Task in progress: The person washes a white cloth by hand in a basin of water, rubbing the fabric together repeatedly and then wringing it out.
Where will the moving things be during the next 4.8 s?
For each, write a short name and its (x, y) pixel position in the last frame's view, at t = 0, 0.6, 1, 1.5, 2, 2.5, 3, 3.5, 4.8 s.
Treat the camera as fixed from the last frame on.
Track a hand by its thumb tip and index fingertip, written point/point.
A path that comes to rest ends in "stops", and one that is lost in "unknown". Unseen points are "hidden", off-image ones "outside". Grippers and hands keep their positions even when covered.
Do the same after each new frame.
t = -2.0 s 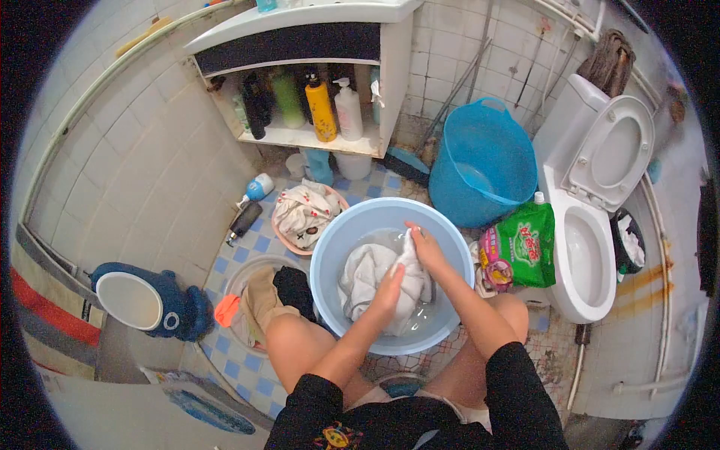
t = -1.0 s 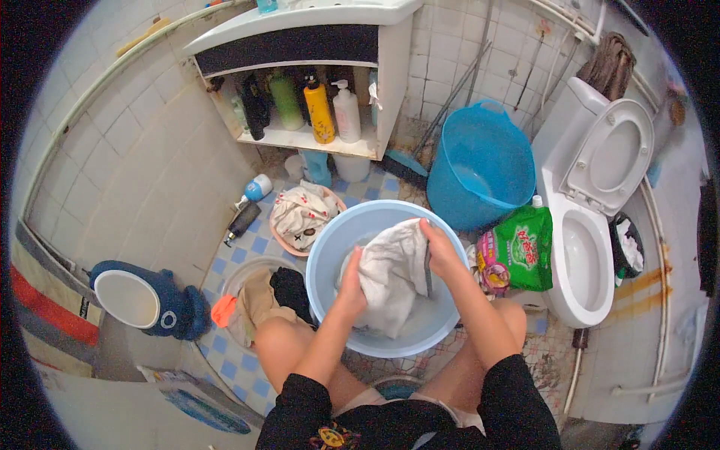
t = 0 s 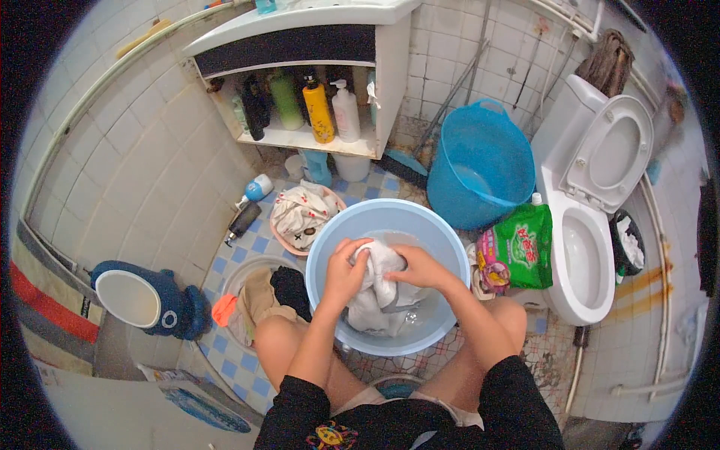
white cloth: (380, 287) (397, 266) (376, 285) (385, 283) (389, 278) (386, 281) stops
left hand: (368, 255)/(370, 243) (378, 258)/(383, 245) (395, 267)/(396, 248) (373, 248)/(376, 241) (355, 243)/(364, 239) (354, 250)/(364, 242) (376, 257)/(383, 246) (393, 269)/(399, 254) (395, 284)/(400, 250)
right hand: (391, 261)/(393, 249) (425, 219)/(426, 207) (395, 235)/(396, 217) (386, 255)/(387, 232) (371, 274)/(369, 247) (363, 278)/(357, 252) (384, 256)/(380, 236) (416, 238)/(412, 227) (415, 228)/(408, 223)

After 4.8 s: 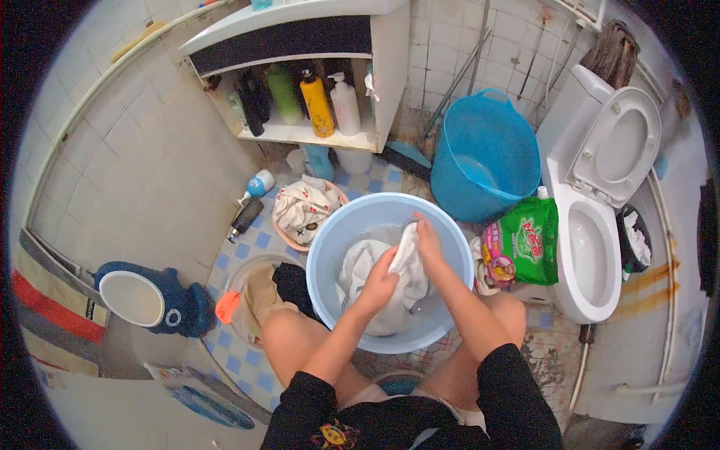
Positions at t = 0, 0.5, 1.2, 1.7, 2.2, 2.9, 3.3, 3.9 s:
left hand: (394, 280)/(399, 245) (375, 267)/(374, 235) (381, 259)/(374, 241) (359, 239)/(357, 229) (386, 258)/(391, 246) (350, 241)/(359, 233) (350, 244)/(361, 239) (385, 262)/(395, 260)
right hand: (414, 222)/(408, 217) (401, 235)/(397, 220) (400, 251)/(399, 234) (362, 269)/(364, 240) (390, 237)/(393, 217) (365, 271)/(367, 244) (359, 280)/(358, 252) (398, 230)/(398, 214)

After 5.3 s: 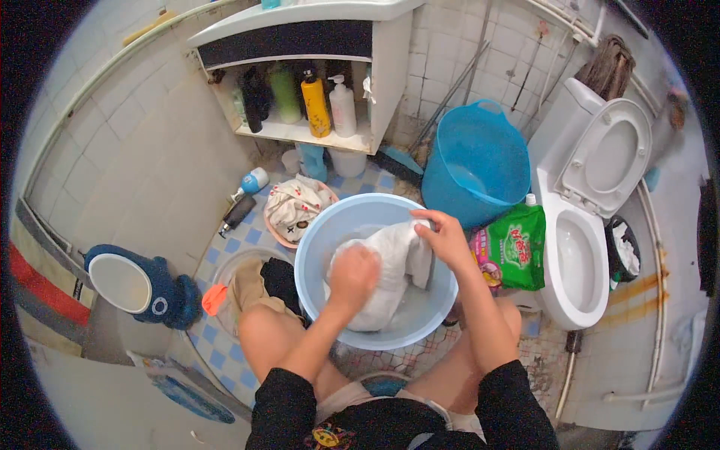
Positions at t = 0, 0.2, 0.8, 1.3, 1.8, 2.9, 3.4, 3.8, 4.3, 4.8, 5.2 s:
white cloth: (386, 270) (380, 271) (365, 273) (365, 277) (362, 276) (361, 281) (363, 280) (362, 283) (360, 272) (367, 269) (359, 279)
left hand: (370, 261)/(356, 241) (388, 276)/(377, 267) (347, 256)/(349, 257) (370, 249)/(371, 238) (341, 239)/(348, 231) (357, 248)/(363, 241) (346, 238)/(357, 235) (350, 242)/(359, 234) (329, 238)/(339, 232) (337, 236)/(345, 231) (364, 252)/(369, 242)
right hand: (417, 233)/(414, 217) (420, 228)/(416, 217) (411, 240)/(407, 233) (374, 234)/(375, 213) (347, 270)/(348, 243) (367, 238)/(371, 218) (357, 254)/(360, 231) (362, 252)/(364, 229) (343, 276)/(347, 248) (395, 219)/(379, 217) (372, 238)/(379, 217)

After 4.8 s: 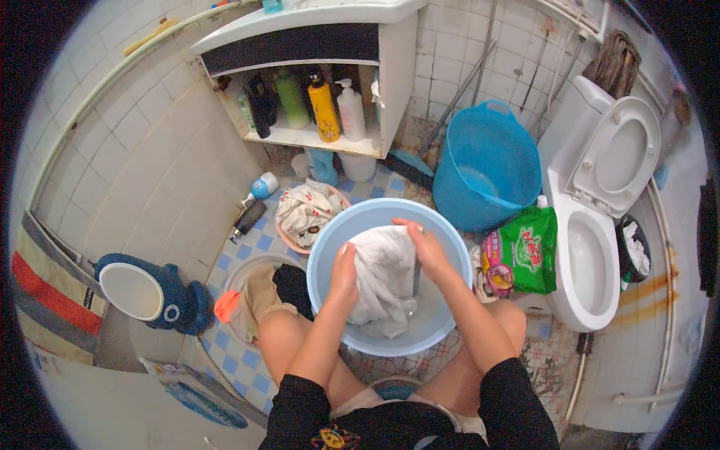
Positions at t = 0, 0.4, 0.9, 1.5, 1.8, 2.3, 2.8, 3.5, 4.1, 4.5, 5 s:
white cloth: (381, 276) (374, 286) (375, 289) (377, 288) (378, 282) (380, 285) (372, 275) (404, 275) (393, 270) (384, 287) (372, 287)
left hand: (351, 243)/(359, 238) (378, 259)/(383, 248) (360, 249)/(371, 244) (356, 250)/(365, 241) (348, 245)/(358, 236) (354, 250)/(366, 245) (351, 244)/(363, 241) (389, 260)/(377, 237) (361, 264)/(366, 259) (375, 264)/(374, 257) (392, 262)/(391, 254)
right hand: (409, 226)/(393, 224) (386, 245)/(393, 224) (371, 260)/(373, 235) (365, 267)/(370, 241) (358, 278)/(360, 251) (362, 273)/(365, 245) (410, 238)/(416, 230) (437, 230)/(443, 228) (449, 223)/(443, 220) (412, 268)/(421, 243) (392, 247)/(393, 236)

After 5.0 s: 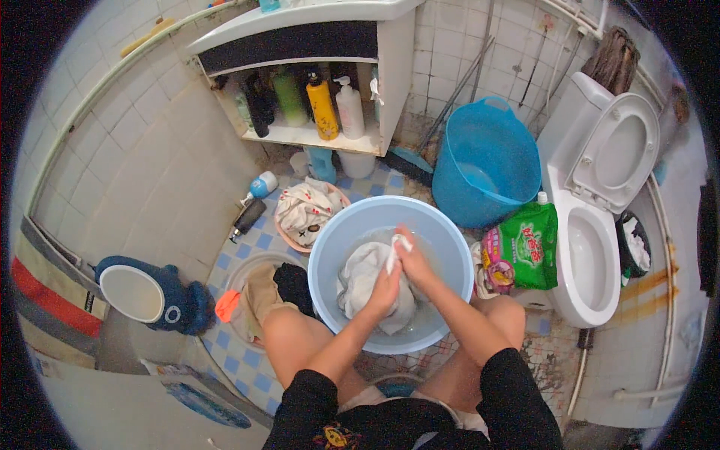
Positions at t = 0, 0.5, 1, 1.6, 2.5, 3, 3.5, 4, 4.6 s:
white cloth: (375, 285) (382, 283) (384, 284) (394, 274) (376, 286) (378, 285) stops
left hand: (395, 259)/(394, 251) (367, 247)/(374, 247) (364, 249)/(373, 244) (382, 252)/(396, 251) (382, 253)/(384, 245) (368, 245)/(378, 242) (357, 241)/(373, 246) (371, 249)/(381, 247) (375, 253)/(386, 248)
right hand: (395, 244)/(396, 233) (371, 273)/(373, 248) (380, 262)/(380, 239) (423, 223)/(411, 221) (393, 247)/(393, 232) (380, 266)/(379, 243) (366, 280)/(367, 254) (382, 260)/(383, 238) (388, 254)/(388, 237)

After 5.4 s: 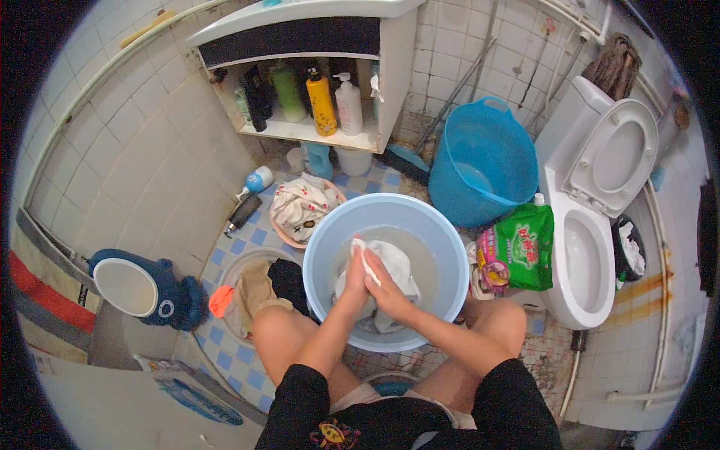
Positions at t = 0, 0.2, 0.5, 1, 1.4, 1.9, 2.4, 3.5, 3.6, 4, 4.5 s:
white cloth: (380, 281) (386, 279) (372, 280) (384, 281) (377, 274) (395, 262) (389, 267) (379, 282) stops
left hand: (356, 249)/(369, 244) (374, 255)/(391, 254) (367, 255)/(382, 253) (362, 250)/(372, 251) (344, 240)/(352, 239) (389, 268)/(373, 242) (368, 267)/(367, 257) (380, 251)/(387, 248) (359, 246)/(371, 244) (358, 245)/(371, 246) (374, 254)/(385, 251)
right hand: (374, 268)/(372, 248) (402, 240)/(402, 225) (380, 258)/(380, 239) (398, 241)/(397, 233) (398, 261)/(406, 245) (427, 216)/(426, 207) (423, 244)/(423, 214) (383, 249)/(385, 232) (366, 269)/(365, 245) (365, 274)/(367, 249) (385, 254)/(386, 235)

